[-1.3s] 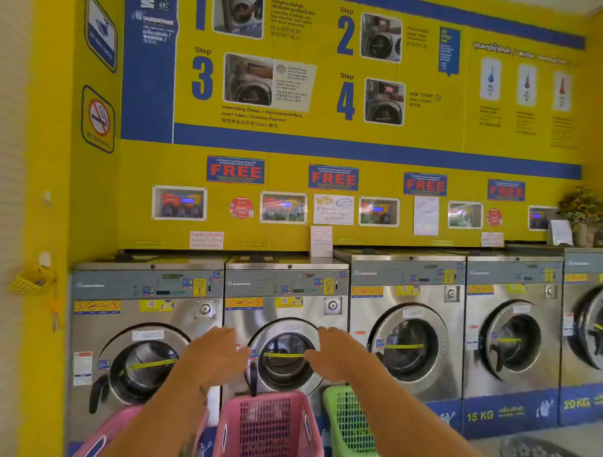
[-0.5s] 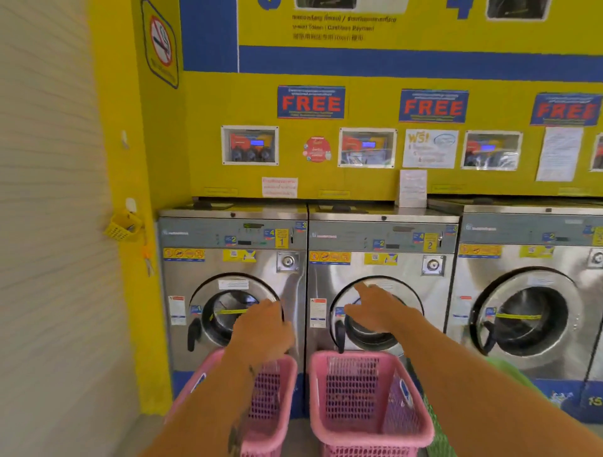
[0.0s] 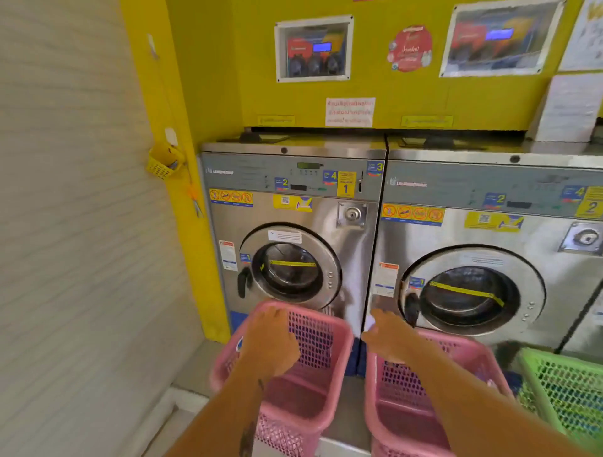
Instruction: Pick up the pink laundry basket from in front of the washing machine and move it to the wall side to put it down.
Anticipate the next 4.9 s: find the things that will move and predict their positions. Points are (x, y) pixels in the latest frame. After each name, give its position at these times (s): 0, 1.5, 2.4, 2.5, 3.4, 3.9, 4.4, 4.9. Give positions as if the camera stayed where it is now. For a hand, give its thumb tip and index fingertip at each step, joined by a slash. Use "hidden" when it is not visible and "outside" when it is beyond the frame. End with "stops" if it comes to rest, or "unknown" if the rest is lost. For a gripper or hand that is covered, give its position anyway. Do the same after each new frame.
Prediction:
pink laundry basket: (283, 377) (279, 414) outside outside outside stops
pink laundry basket: (433, 400) (433, 400) (433, 400) (433, 400) (433, 400) (434, 401) (428, 408) outside
left hand: (287, 332)/(286, 314) (212, 407)/(227, 368) outside outside (314, 424)/(322, 410) (387, 398)/(379, 378) (373, 401)/(372, 370) (348, 456)/(349, 413)
right hand: (363, 336)/(368, 325) (333, 410)/(329, 377) outside/(288, 449) outside/(287, 456) (406, 432)/(407, 399) (510, 422)/(506, 383) (504, 427)/(496, 387) outside/(487, 440)

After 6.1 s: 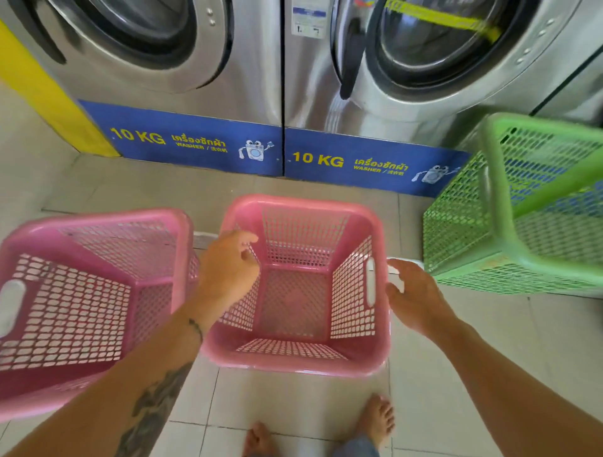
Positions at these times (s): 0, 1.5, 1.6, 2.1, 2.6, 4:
green laundry basket: (523, 207) (560, 215) (561, 222) (567, 295) (517, 300) (517, 326)
left hand: (243, 256)/(257, 238) (504, 206)/(502, 180) (509, 214)/(509, 186) (507, 274)/(502, 250) (462, 308)/(455, 282) outside
right hand: (388, 285)/(385, 260) outside outside outside outside outside/(266, 352)

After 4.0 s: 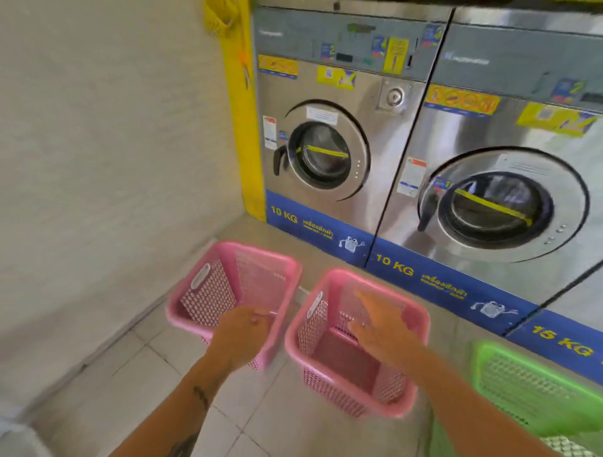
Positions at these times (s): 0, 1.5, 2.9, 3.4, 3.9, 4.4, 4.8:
pink laundry basket: (236, 297) (252, 318) (203, 436) (174, 386) outside outside hidden
left hand: (262, 318)/(268, 312) (198, 283)/(204, 260) (103, 317)/(147, 290) (43, 312)/(81, 279) outside unknown
right hand: (351, 323)/(356, 292) (271, 294)/(283, 280) outside (197, 436)/(227, 363) (100, 406)/(98, 360) outside unknown

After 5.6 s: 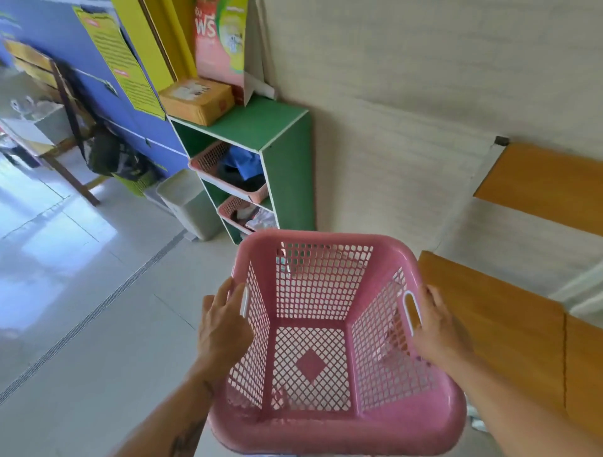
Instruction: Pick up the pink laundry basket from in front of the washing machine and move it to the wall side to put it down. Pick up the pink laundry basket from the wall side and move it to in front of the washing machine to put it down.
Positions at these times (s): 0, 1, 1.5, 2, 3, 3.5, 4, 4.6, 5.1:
pink laundry basket: (332, 344) (328, 292) (334, 291) stops
left hand: (239, 320)/(248, 283) (282, 265)/(286, 256) (332, 256)/(340, 246) outside unknown
right hand: (418, 331)/(421, 288) (368, 293)/(379, 275) (419, 300)/(427, 288) outside unknown

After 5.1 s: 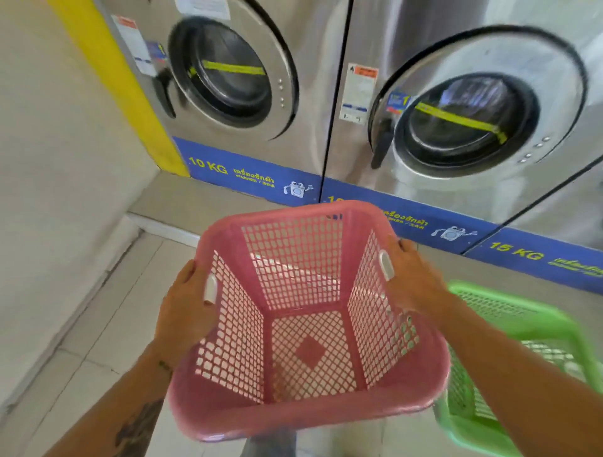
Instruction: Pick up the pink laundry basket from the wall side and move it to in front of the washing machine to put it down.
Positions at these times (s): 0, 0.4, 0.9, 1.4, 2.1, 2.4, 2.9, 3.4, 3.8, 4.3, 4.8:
pink laundry basket: (306, 325) outside hidden hidden hidden hidden hidden hidden hidden hidden hidden
left hand: (209, 303)/(212, 262) outside unknown
right hand: (390, 285)/(384, 237) (325, 418)/(278, 335) unknown

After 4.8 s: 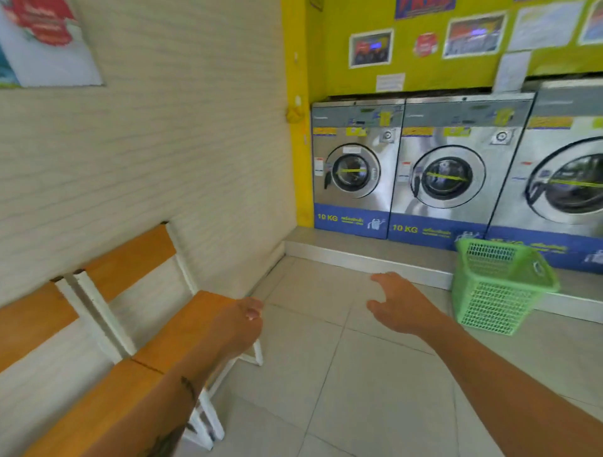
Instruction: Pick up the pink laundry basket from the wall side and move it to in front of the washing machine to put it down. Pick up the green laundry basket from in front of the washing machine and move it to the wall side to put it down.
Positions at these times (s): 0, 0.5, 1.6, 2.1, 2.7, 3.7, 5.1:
green laundry basket: (499, 285) (499, 285) (499, 285) (499, 285) (502, 286) (480, 226) outside
left hand: (286, 305)/(293, 298) (417, 235)/(415, 228) (494, 208)/(487, 204) (486, 223)/(480, 217) (470, 256)/(467, 243) (469, 200)/(452, 189) unknown
right hand: (376, 300)/(382, 276) (532, 253)/(530, 242) (569, 217)/(568, 215) (556, 236)/(557, 232) (546, 267)/(542, 253) (516, 181)/(502, 174) (192, 370)/(125, 351)

